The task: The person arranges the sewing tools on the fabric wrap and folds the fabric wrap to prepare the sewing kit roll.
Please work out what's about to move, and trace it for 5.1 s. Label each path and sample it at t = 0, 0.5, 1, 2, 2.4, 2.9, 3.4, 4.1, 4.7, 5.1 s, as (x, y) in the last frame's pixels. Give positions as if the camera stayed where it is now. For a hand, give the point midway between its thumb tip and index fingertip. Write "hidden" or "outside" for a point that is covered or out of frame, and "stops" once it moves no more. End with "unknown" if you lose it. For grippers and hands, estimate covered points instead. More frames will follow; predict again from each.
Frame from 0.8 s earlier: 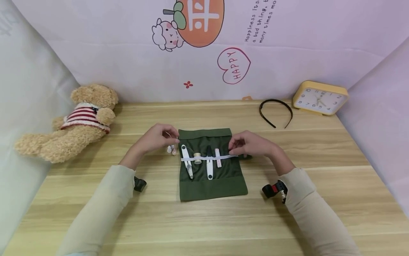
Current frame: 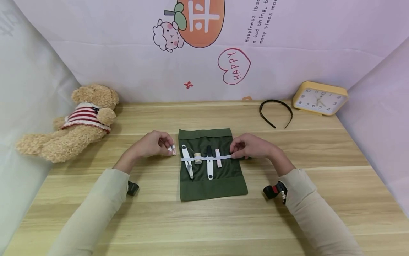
small white needle threader: (170, 149) (171, 148) (170, 149) (174, 136) (189, 137) (208, 140) (218, 145) (224, 149) (225, 152) (226, 155)
left hand: (176, 151) (176, 150) (175, 150) (179, 138) (192, 138) (209, 138) (219, 142) (227, 146) (228, 148) (229, 151)

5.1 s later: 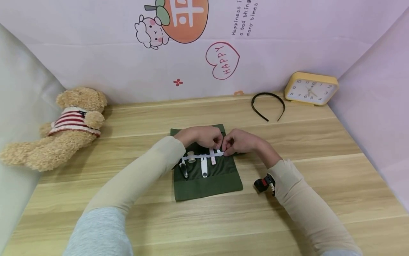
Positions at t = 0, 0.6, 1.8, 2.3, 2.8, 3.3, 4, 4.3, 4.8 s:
white and tan sewing stick: (168, 147) (168, 147) (168, 147) (168, 147) (169, 145) (169, 144) (175, 133) (188, 134) (207, 136)
left hand: (221, 148) (225, 145) (183, 138) (173, 141) (173, 141) (174, 139) (181, 128) (193, 129) (212, 131)

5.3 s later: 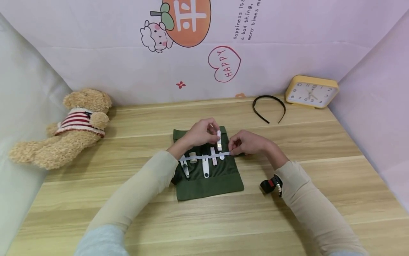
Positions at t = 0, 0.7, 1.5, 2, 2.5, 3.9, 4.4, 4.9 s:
green fabric tool wrap: (207, 163) (207, 163) (207, 163) (207, 163) (207, 163) (204, 161) (205, 151) (202, 150)
small white needle threader: (222, 156) (222, 156) (222, 156) (222, 156) (222, 156) (219, 151) (213, 137) (209, 134)
white and tan sewing stick: (219, 140) (224, 142) (227, 151) (228, 153) (226, 153) (223, 147) (215, 132) (208, 129)
left hand: (224, 135) (227, 137) (230, 146) (230, 145) (198, 131) (175, 142) (169, 148) (172, 153)
right hand: (235, 153) (234, 153) (235, 151) (234, 151) (235, 162) (238, 174) (241, 150) (235, 144)

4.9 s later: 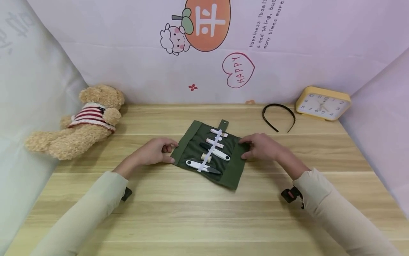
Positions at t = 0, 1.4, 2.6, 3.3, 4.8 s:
small white needle threader: (219, 138) (211, 132) (210, 133) (211, 134) (212, 140)
white and tan sewing stick: (219, 133) (206, 127) (207, 128) (207, 129) (209, 135)
left hand: (181, 154) (188, 163) (194, 172) (191, 170) (190, 153)
right hand: (244, 149) (230, 137) (239, 169) (240, 170) (235, 150)

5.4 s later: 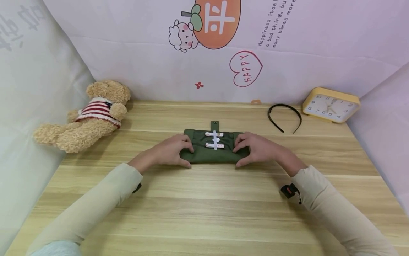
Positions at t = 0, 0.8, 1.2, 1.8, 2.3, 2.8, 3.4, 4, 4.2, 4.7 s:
left hand: (197, 160) (199, 147) (199, 141) (199, 139) (212, 148) stops
right hand: (238, 160) (238, 147) (239, 144) (239, 144) (234, 141) (219, 135) (220, 129) (221, 129) (222, 128) (221, 133)

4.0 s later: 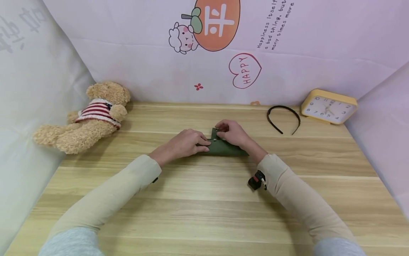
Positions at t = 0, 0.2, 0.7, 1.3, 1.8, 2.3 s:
right hand: (220, 130) (221, 130) (221, 134) (219, 140) (218, 145) (218, 146)

